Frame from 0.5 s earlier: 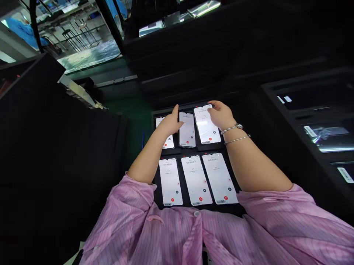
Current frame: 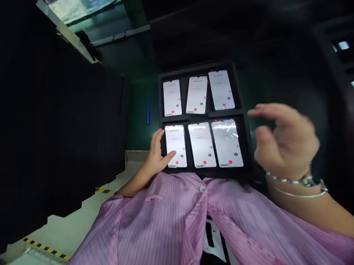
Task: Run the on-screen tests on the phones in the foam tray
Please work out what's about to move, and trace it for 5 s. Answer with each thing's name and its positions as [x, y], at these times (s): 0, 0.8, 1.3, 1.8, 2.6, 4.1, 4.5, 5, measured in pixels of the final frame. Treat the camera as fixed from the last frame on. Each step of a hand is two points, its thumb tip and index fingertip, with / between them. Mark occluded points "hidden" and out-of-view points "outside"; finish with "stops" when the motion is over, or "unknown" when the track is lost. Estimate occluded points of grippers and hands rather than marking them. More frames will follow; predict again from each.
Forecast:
left hand: [173, 150]/[164, 130] [177, 162]/[174, 141] [171, 124]/[163, 109] [172, 124]/[169, 112] [173, 164]/[166, 143] [169, 163]/[166, 143] stops
right hand: [253, 128]/[255, 107] [245, 174]/[236, 171] [233, 111]/[226, 106] [200, 113]/[194, 108] [213, 177]/[204, 175] [194, 116]/[188, 113] [173, 117]/[165, 116] [232, 143]/[228, 135]

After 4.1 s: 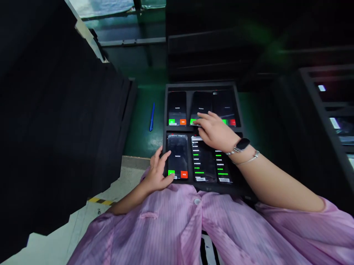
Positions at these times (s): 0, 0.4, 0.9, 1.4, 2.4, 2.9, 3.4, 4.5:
left hand: [171, 173]/[170, 152] [170, 174]/[169, 152] [169, 172]/[169, 151] [179, 163]/[174, 144] [173, 216]/[182, 189] [180, 178]/[175, 159] [176, 171]/[174, 147] [180, 181]/[173, 153]
right hand: [202, 129]/[195, 125] [181, 127]/[173, 124] [246, 160]/[243, 152] [214, 167]/[215, 153] [247, 203]/[237, 184] [209, 175]/[210, 163] [219, 168]/[218, 152] [206, 181]/[207, 172]

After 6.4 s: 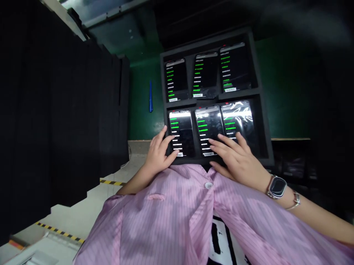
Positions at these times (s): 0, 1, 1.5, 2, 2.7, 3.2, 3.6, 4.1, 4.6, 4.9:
left hand: [177, 151]/[174, 137] [175, 92]/[169, 87] [172, 84]/[165, 74] [169, 93]/[167, 85] [166, 92]/[169, 89] [166, 91]/[168, 89] [167, 91]/[168, 90] [167, 91]/[168, 90] [170, 90]/[169, 85] [185, 90]/[180, 79]
right hand: [211, 159]/[209, 148] [203, 95]/[207, 84] [204, 81]/[203, 67] [200, 90]/[199, 79] [199, 91]/[199, 90] [200, 90]/[199, 91] [200, 91]/[199, 90] [200, 91]/[199, 91] [200, 91]/[199, 91] [195, 91]/[193, 83]

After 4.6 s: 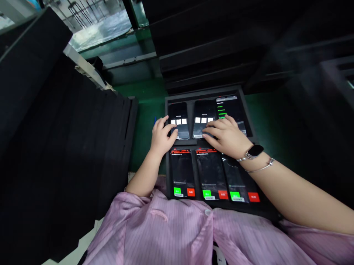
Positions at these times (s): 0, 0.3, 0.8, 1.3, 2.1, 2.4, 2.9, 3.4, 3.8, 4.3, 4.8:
left hand: [176, 129]/[176, 125] [191, 131]/[186, 120] [185, 128]/[180, 114] [180, 146]/[172, 131] [200, 206]/[209, 198] [231, 224]/[239, 208] [201, 172]/[196, 148] [176, 143]/[170, 132] [174, 144]/[170, 133] [177, 145]/[170, 132] [183, 139]/[175, 126]
right hand: [204, 135]/[203, 132] [200, 134]/[197, 126] [239, 123]/[236, 116] [225, 131]/[225, 131] [227, 135]/[225, 130] [226, 135]/[225, 129] [224, 135]/[224, 129] [224, 134]/[224, 130] [233, 127]/[238, 112] [216, 145]/[213, 132] [209, 139]/[210, 126]

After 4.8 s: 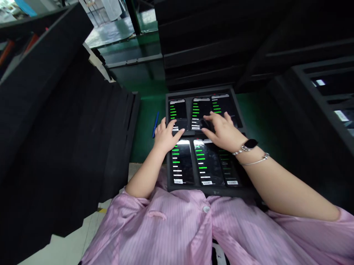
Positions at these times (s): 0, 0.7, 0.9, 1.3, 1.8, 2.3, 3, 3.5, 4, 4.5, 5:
left hand: [182, 130]/[175, 120] [179, 149]/[168, 130] [178, 182]/[174, 161] [185, 182]/[179, 163] [187, 180]/[179, 158] [191, 190]/[190, 182] [188, 185]/[191, 179] [189, 188]/[191, 181] [189, 188]/[192, 182] [192, 185]/[192, 171] [195, 178]/[191, 158]
right hand: [206, 129]/[206, 118] [280, 139]/[280, 121] [273, 198]/[273, 190] [216, 188]/[215, 175] [211, 188]/[212, 171] [211, 192]/[211, 183] [211, 187]/[210, 179] [212, 190]/[210, 181] [211, 190]/[211, 183] [211, 188]/[212, 175] [249, 186]/[250, 167]

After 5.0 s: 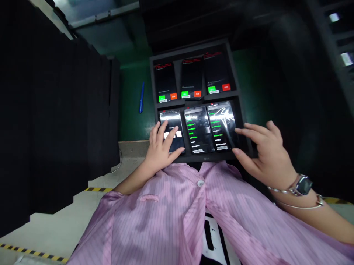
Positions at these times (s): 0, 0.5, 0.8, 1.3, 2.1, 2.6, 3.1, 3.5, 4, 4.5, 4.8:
left hand: [182, 149]/[177, 128] [173, 148]/[161, 126] [171, 147]/[164, 128] [172, 146]/[168, 131] [174, 157]/[180, 150] [174, 156]/[182, 150] [174, 157]/[181, 152] [174, 158]/[180, 153] [175, 147]/[173, 137] [165, 108]/[159, 98] [163, 108]/[156, 92]
right hand: [234, 148]/[236, 128] [219, 157]/[220, 147] [216, 161]/[220, 146] [215, 157]/[220, 146] [215, 157]/[220, 145] [215, 151]/[217, 130] [219, 141]/[228, 122] [220, 141]/[228, 123] [219, 142]/[227, 123] [180, 108]/[180, 95] [214, 93]/[212, 87]

